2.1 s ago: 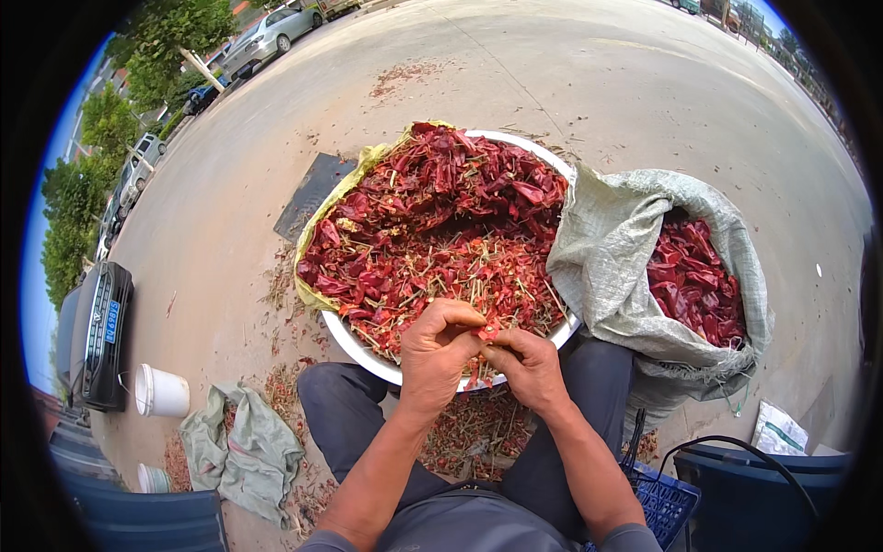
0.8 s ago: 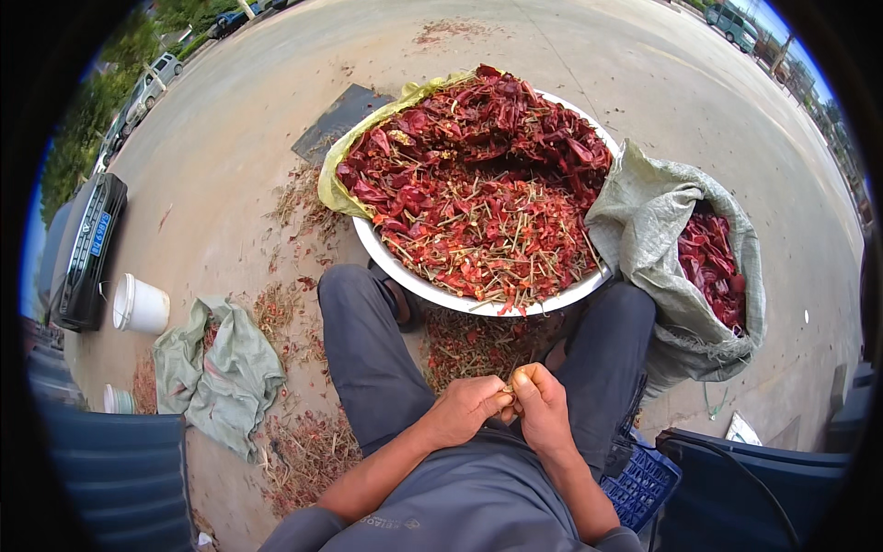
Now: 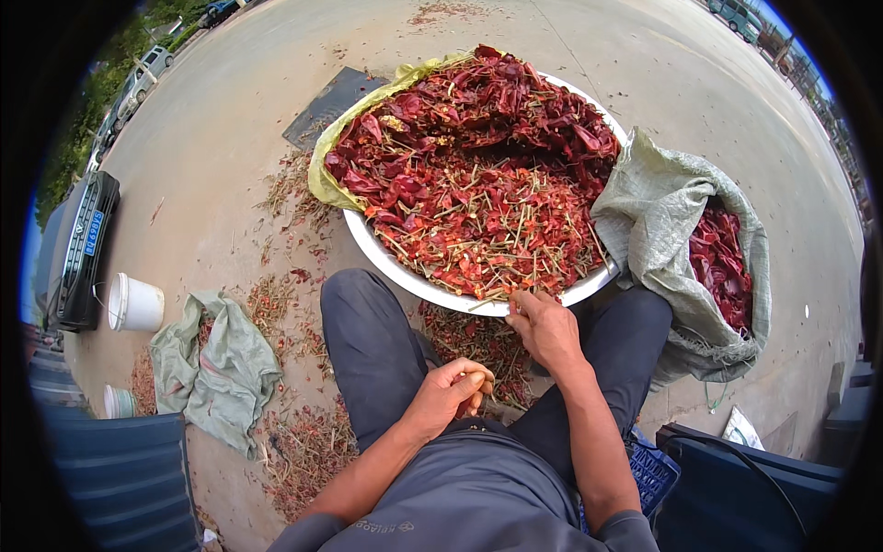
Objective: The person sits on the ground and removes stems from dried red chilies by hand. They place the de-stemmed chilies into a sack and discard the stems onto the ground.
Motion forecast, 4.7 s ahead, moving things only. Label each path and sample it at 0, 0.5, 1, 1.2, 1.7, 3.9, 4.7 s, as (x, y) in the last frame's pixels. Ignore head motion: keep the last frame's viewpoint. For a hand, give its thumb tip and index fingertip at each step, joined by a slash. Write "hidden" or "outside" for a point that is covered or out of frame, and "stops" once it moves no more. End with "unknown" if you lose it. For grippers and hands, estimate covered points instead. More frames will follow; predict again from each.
left hand: (480, 374)/(490, 377) (486, 352)/(502, 347) (472, 320)/(475, 310) (413, 206)/(397, 192) (463, 223)/(457, 206) (487, 376)/(480, 374) (444, 231)/(436, 226)
right hand: (514, 317)/(517, 305) (523, 290)/(529, 279) (543, 274)/(541, 277) (527, 324)/(523, 315) (518, 306)/(509, 307) (497, 372)/(501, 371) (483, 386)/(493, 387)

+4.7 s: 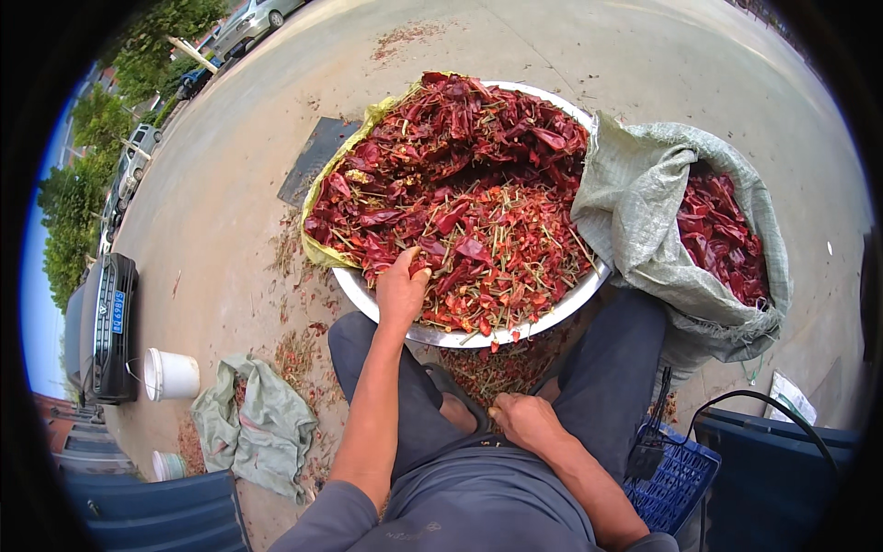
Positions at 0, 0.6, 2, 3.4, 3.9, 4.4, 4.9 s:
handful of dried red chilies: hidden hidden hidden (449, 418) (442, 376) (435, 336) (429, 299)
red chili with thick stem: hidden hidden (446, 287) (446, 287) (448, 278) (436, 281) (471, 275)
left hand: (429, 271)/(422, 267) (431, 259)/(424, 254) (490, 376)/(491, 369) (459, 401)/(470, 400) (447, 287)/(434, 289) (445, 284)/(440, 282) (450, 291)/(446, 290)
right hand: (494, 413)/(505, 411) (491, 409)/(500, 406) (495, 374)/(500, 357) (533, 384)/(531, 398) (504, 324)/(500, 322) (463, 305)/(465, 293) (471, 297)/(461, 296)

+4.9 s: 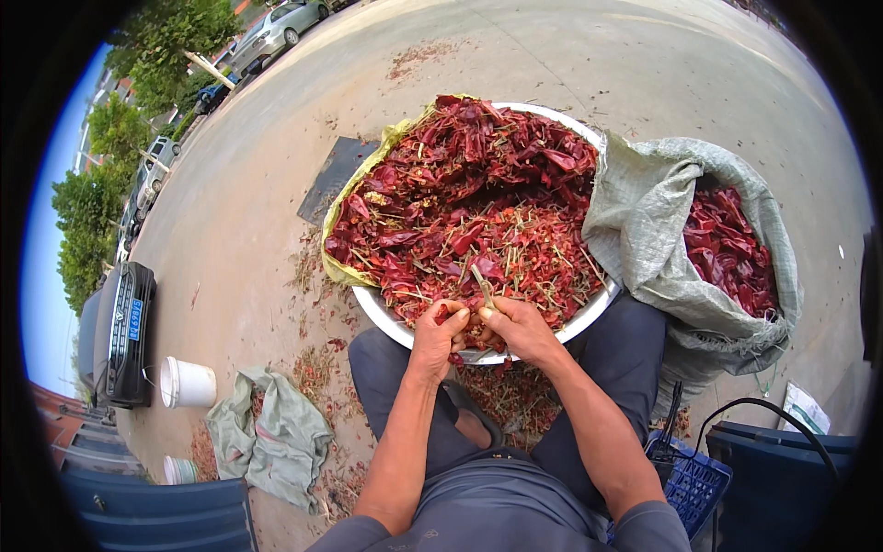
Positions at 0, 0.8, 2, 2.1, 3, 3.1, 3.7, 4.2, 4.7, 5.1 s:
handful of dried red chilies: (443, 317) (442, 332) hidden hidden (469, 345) (459, 339) (473, 359) (464, 288) (470, 339) (477, 348)
red chili with thick stem: (483, 294) (466, 342) hidden hidden hidden hidden hidden hidden hidden hidden
left hand: (463, 309)/(459, 309) (449, 311)/(448, 312) (452, 284)/(448, 285) (451, 283)/(449, 286) (483, 342)/(485, 322) (480, 337)/(478, 322) (480, 330)/(480, 327) (470, 294)/(463, 283) (479, 335)/(479, 317) (492, 349)/(491, 335)
right hand: (483, 315)/(474, 314) (474, 340)/(475, 340) (506, 310)/(504, 307) (497, 314)/(498, 310) (487, 332)/(484, 326) (487, 333)/(488, 327) (539, 295)/(532, 319) (524, 297)/(523, 303) (491, 325)/(507, 335) (498, 328)/(509, 343)

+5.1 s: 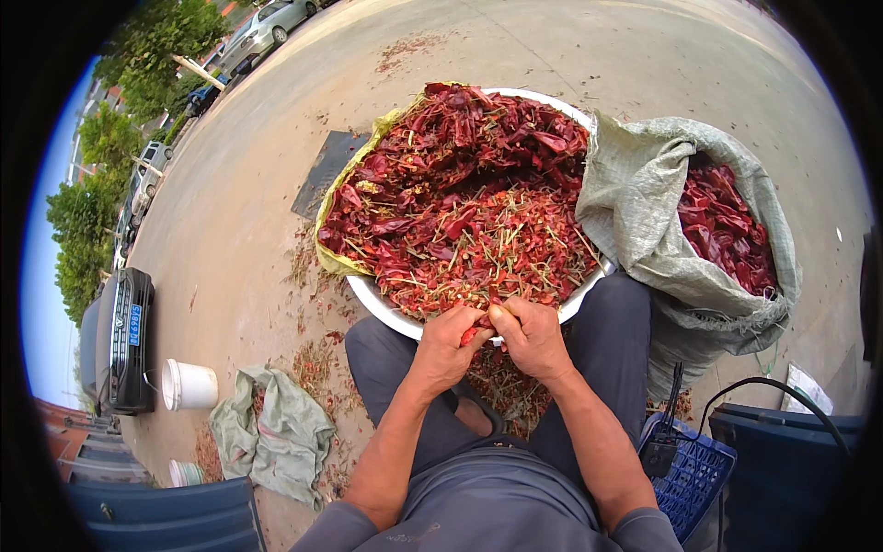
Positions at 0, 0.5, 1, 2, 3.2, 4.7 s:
handful of dried red chilies: (473, 331) (489, 312) hidden hidden hidden hidden
left hand: (489, 332)/(487, 318) (497, 279)/(498, 276) (700, 137)/(661, 124) (465, 278)/(442, 253) (497, 401)/(500, 357) (450, 308)/(443, 301)
right hand: (494, 310)/(505, 325) (574, 281)/(563, 299) (500, 320)/(500, 312) (492, 373)/(492, 371) (495, 394)/(501, 385) (515, 370)/(510, 367)

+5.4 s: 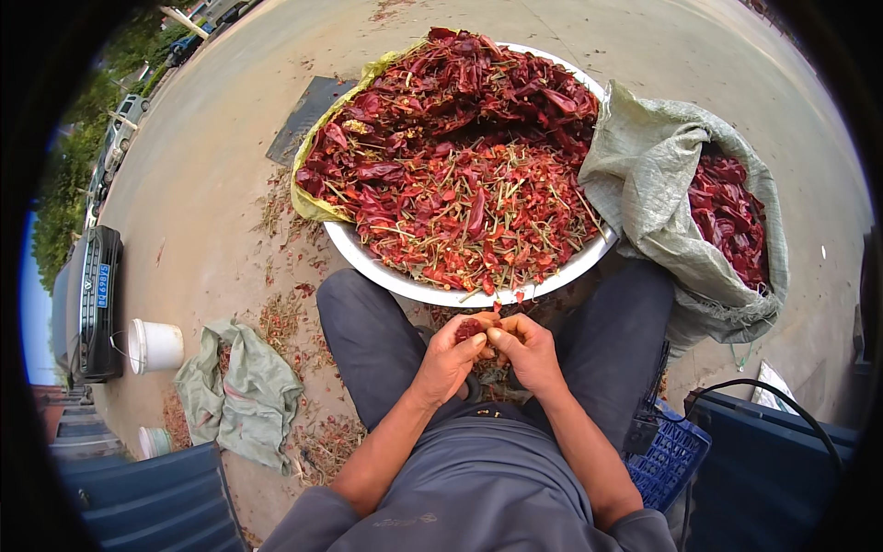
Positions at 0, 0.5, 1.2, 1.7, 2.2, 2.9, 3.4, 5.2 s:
long dark red chili: (477, 211) (477, 211) (501, 327) (483, 330) (468, 387) (486, 387) (480, 391) hidden
small bunch of dried red chilies: (469, 331) hidden hidden (463, 332) (468, 365) hidden hidden (423, 216)
left hand: (484, 337)/(489, 316) (475, 232)/(458, 232) (480, 330)/(495, 311) (489, 333)/(485, 324) (485, 378)/(483, 369) (493, 365)/(501, 367) (496, 375)/(491, 368) (438, 220)/(424, 209)
right hand: (492, 332)/(490, 329) (504, 326)/(497, 323) (508, 322)/(495, 340) (492, 346)/(500, 340) (491, 365)/(495, 359) (514, 354)/(514, 349) (496, 366)/(510, 377) (496, 335)/(490, 344)

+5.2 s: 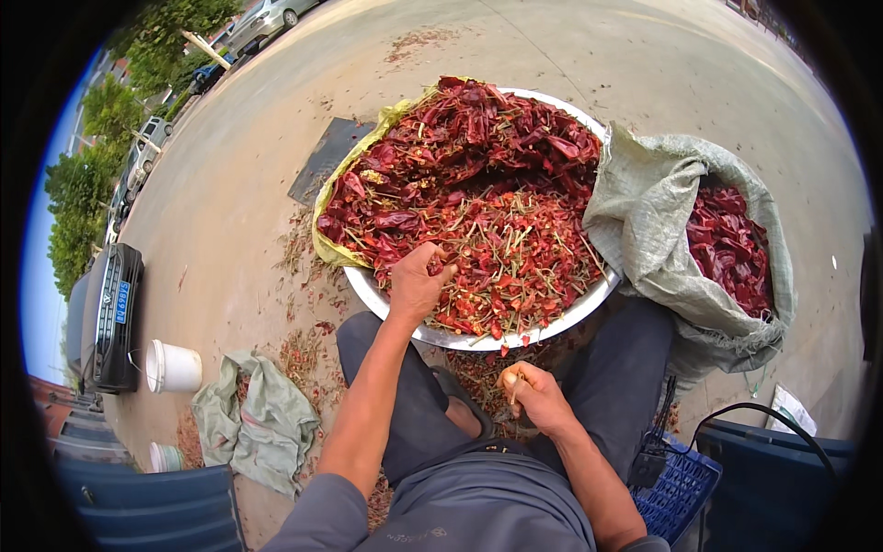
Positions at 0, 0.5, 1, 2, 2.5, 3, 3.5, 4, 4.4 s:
long pale chili stem: hidden (533, 348) (515, 348) (554, 343) (556, 347) (548, 350) (546, 357) (524, 356) (513, 390)
small bunch of dried red chilies: (436, 264) (491, 332) (473, 337) (454, 294) (437, 264) (426, 244) (426, 238) (462, 327) (473, 367)
left hand: (450, 268)/(436, 257) (473, 345)/(486, 333) (490, 331)/(485, 308) (478, 290)/(466, 284) (422, 250)/(416, 241) (428, 252)/(426, 232) (438, 240)/(431, 234) (485, 318)/(481, 316) (492, 359)/(486, 351)
right hand: (503, 376)/(498, 384) (508, 328)/(513, 333) (500, 322)/(507, 320) (530, 327)/(514, 325) (529, 327)/(515, 331) (521, 333)/(511, 338) (521, 340)/(511, 346) (505, 337)/(505, 327) (494, 374)/(505, 381)

